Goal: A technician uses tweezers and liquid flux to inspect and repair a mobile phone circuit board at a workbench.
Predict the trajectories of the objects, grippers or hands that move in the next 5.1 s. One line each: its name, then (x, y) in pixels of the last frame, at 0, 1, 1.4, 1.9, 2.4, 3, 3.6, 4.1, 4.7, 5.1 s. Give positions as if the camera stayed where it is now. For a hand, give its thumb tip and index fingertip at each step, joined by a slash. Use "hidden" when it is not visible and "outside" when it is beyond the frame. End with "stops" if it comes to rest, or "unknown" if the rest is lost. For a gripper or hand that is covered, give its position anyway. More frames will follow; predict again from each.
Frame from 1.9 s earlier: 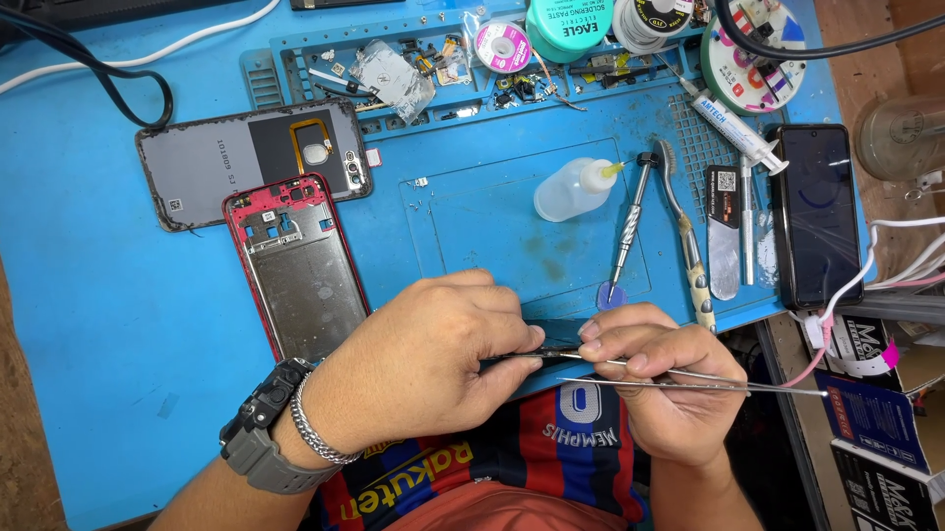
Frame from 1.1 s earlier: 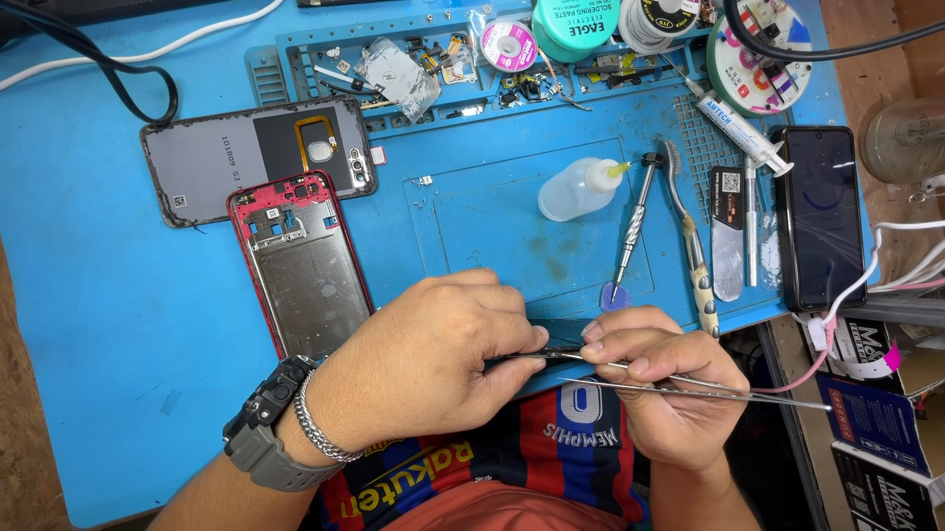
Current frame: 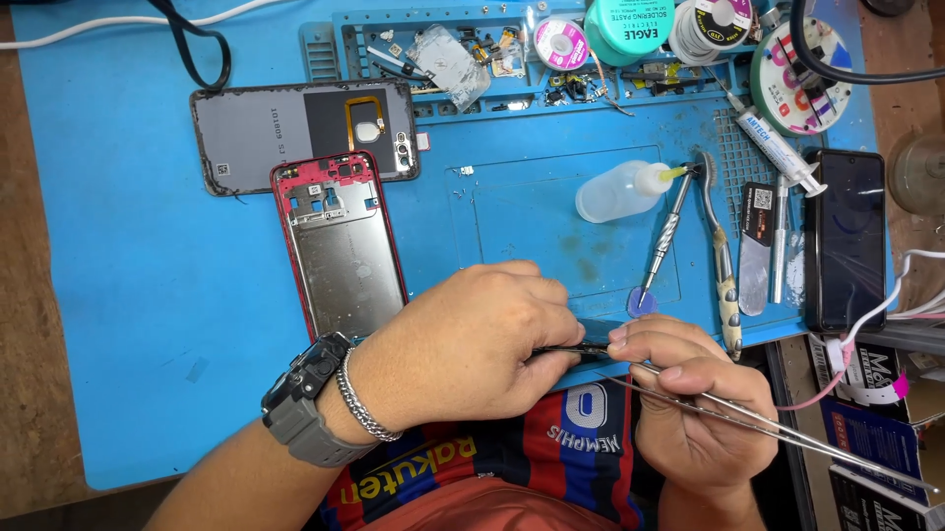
metal tweezers: (760, 423) (762, 413) (766, 409) (772, 402) (762, 404) (769, 398) (762, 410) (757, 406) stops
left hand: (571, 362)/(553, 363) (571, 363)/(557, 363) (573, 365)/(555, 363) (574, 361)/(563, 362) (575, 364)/(565, 361) (575, 364)/(577, 359) stops

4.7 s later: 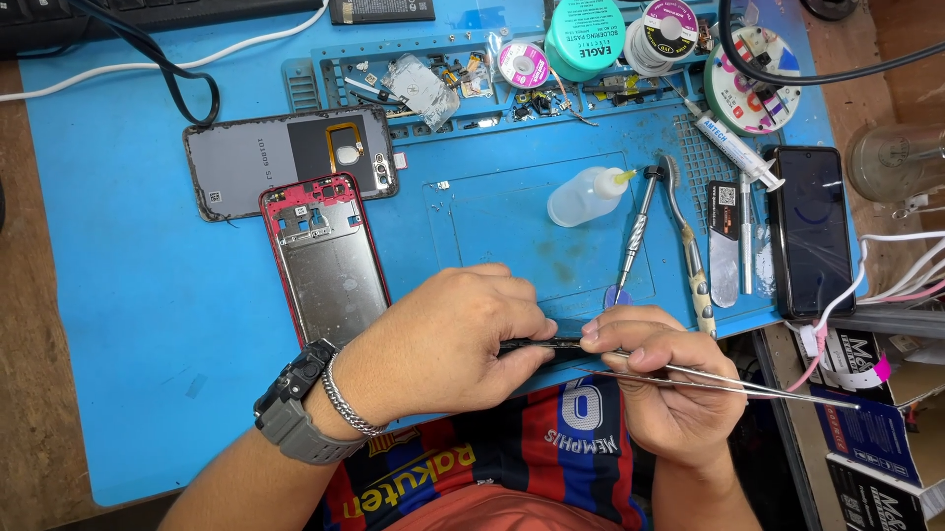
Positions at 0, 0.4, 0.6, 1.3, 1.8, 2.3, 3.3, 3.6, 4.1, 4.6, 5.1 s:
opened smartphone with exposed battery and circuit board: (506, 344) (507, 344) (507, 345) (548, 337) (547, 336) (541, 342) (527, 341) stops
metal tweezers: (715, 382) (718, 381) (751, 391) (714, 360) (709, 373) (725, 450) (696, 426) stops
right hand: (617, 356)/(638, 365) (619, 358)/(641, 368) (651, 365)/(677, 371) (660, 310)/(674, 312) (666, 329)/(677, 329) (649, 404)/(697, 403) (620, 371)/(645, 394) (614, 376)/(639, 398) stops

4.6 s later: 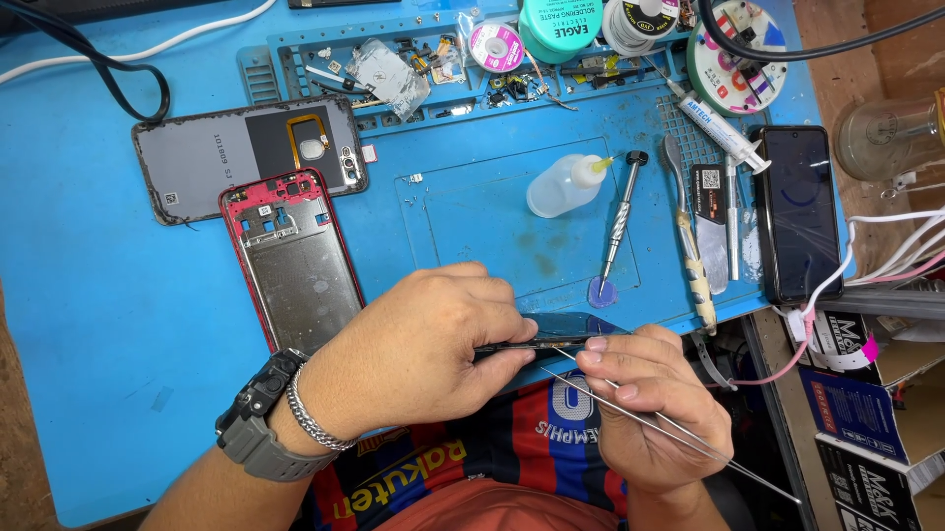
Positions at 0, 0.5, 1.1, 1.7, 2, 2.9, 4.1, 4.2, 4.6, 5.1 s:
opened smartphone with exposed battery and circuit board: (505, 347) (505, 346) (523, 297) (522, 312) (524, 330) (584, 328) (590, 327) (589, 326) (591, 323) (606, 348)
metal tweezers: (673, 428) (674, 425) (716, 416) (709, 382) (669, 308) (665, 241) stops
left hand: (532, 361)/(531, 349) (533, 359)/(529, 349) (522, 301)/(521, 267) (515, 298)/(513, 289) (519, 298)/(521, 307) (538, 354)/(520, 330) (560, 363)/(587, 321) (563, 362)/(584, 328) (565, 360)/(594, 321) (546, 360)/(603, 337)
right hand: (592, 374)/(617, 397) (591, 373)/(619, 395) (641, 364)/(680, 374) (635, 367)/(660, 345) (640, 347)/(652, 300) (613, 349)/(594, 325) (621, 334)/(609, 307) (621, 332)/(602, 316) (623, 325)/(603, 299) (635, 321)/(616, 322)

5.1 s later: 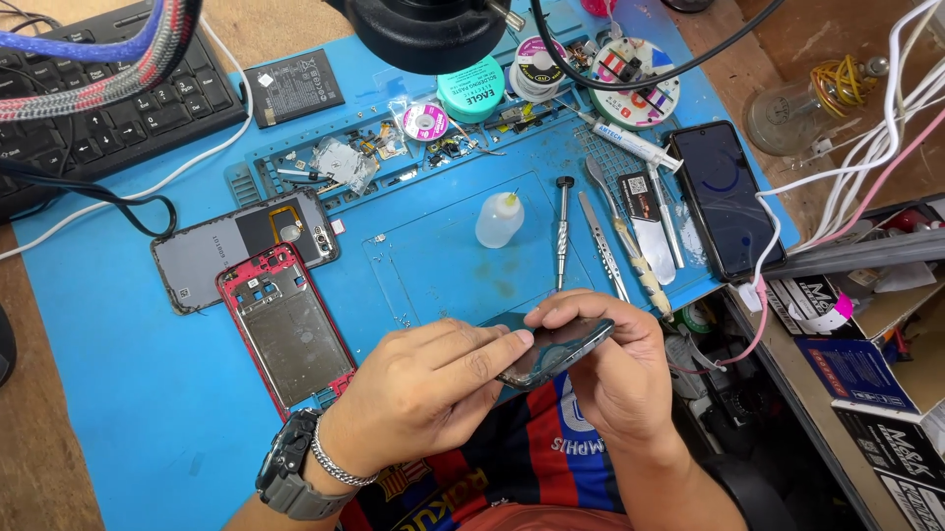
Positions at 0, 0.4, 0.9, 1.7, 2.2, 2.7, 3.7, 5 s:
opened smartphone with exposed battery and circuit board: (540, 348) (525, 331) (470, 370) (467, 370) (466, 364) stops
translucent squeeze bottle with yellow needle tip: (499, 220) (499, 220) (499, 220) (499, 220) (598, 274) (620, 335) (623, 326) (516, 220)
toothbrush with cream handle: (629, 240) (629, 240) (629, 240) (629, 240) (629, 240) (629, 240) (629, 240) (591, 394)
left hand: (492, 367)/(526, 338) (497, 364)/(506, 331) (460, 350)/(487, 308) (469, 352)/(447, 338) (497, 385)/(451, 341) (498, 399)/(457, 333) (497, 400)/(457, 337) (495, 404)/(470, 325)
right hand: (566, 321)/(549, 325) (557, 333)/(540, 311) (582, 327)/(582, 290) (552, 258)/(576, 215) (575, 280)/(571, 250) (612, 333)/(613, 311) (600, 335)/(616, 299) (598, 415)/(585, 383)

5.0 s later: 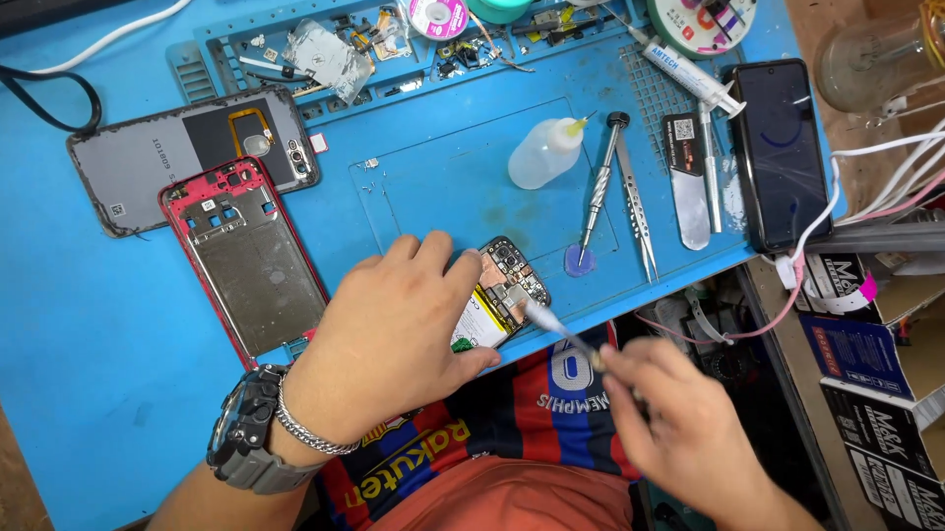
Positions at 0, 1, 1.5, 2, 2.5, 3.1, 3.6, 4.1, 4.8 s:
opened smartphone with exposed battery and circuit board: (470, 319) (474, 318) (472, 316) (472, 320) (477, 318) (475, 318) (471, 323) (457, 321) (468, 360)
toothbrush with cream handle: (602, 366) (610, 323) (590, 371) (615, 306) (596, 359) (601, 351) (618, 370) (684, 372) (672, 190)
left hand: (493, 367)/(474, 276) (495, 365)/(465, 285) (495, 363)/(466, 284) (496, 367)/(468, 285) (497, 362)/(468, 286) (496, 363)/(465, 285) (495, 369)/(470, 283) (446, 390)/(455, 318) (438, 406)/(425, 380)
right hand: (608, 388)/(598, 353) (622, 337)/(617, 320) (599, 386)/(594, 358) (630, 322)/(628, 300) (611, 376)/(604, 354) (613, 371)/(608, 343) (627, 386)/(626, 365) (686, 388)/(688, 363) (530, 175)/(541, 117)

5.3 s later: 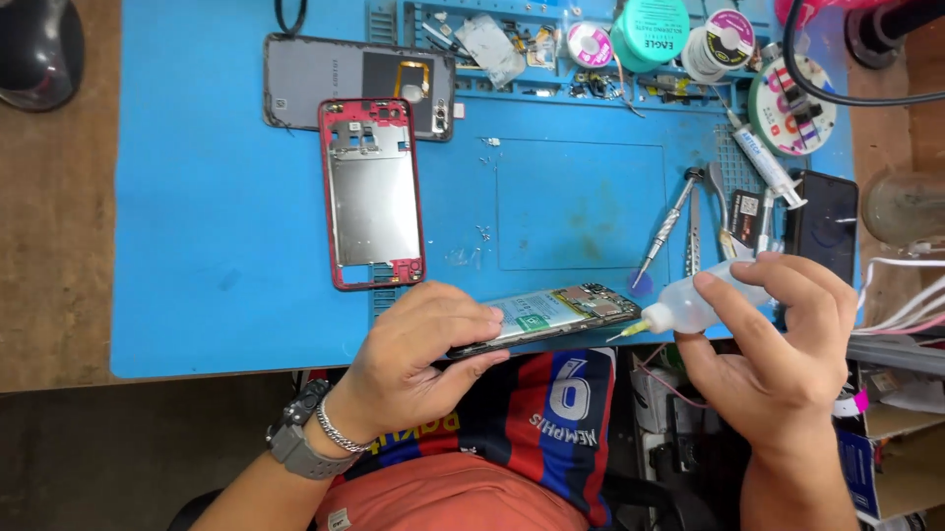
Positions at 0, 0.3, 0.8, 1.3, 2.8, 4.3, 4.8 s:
translucent squeeze bottle with yellow needle tip: (703, 301) (723, 301) (708, 306) (654, 311) (633, 186) stops
toothbrush with cream handle: (727, 240) (727, 240) (727, 240) (727, 240) (726, 247) (536, 420) (763, 375)
right hand: (702, 294)/(698, 285) (710, 295)/(717, 281) (695, 293)/(695, 290) (650, 303)/(640, 290) (721, 259)/(726, 241) (533, 425)/(527, 408) (766, 373)/(770, 362)

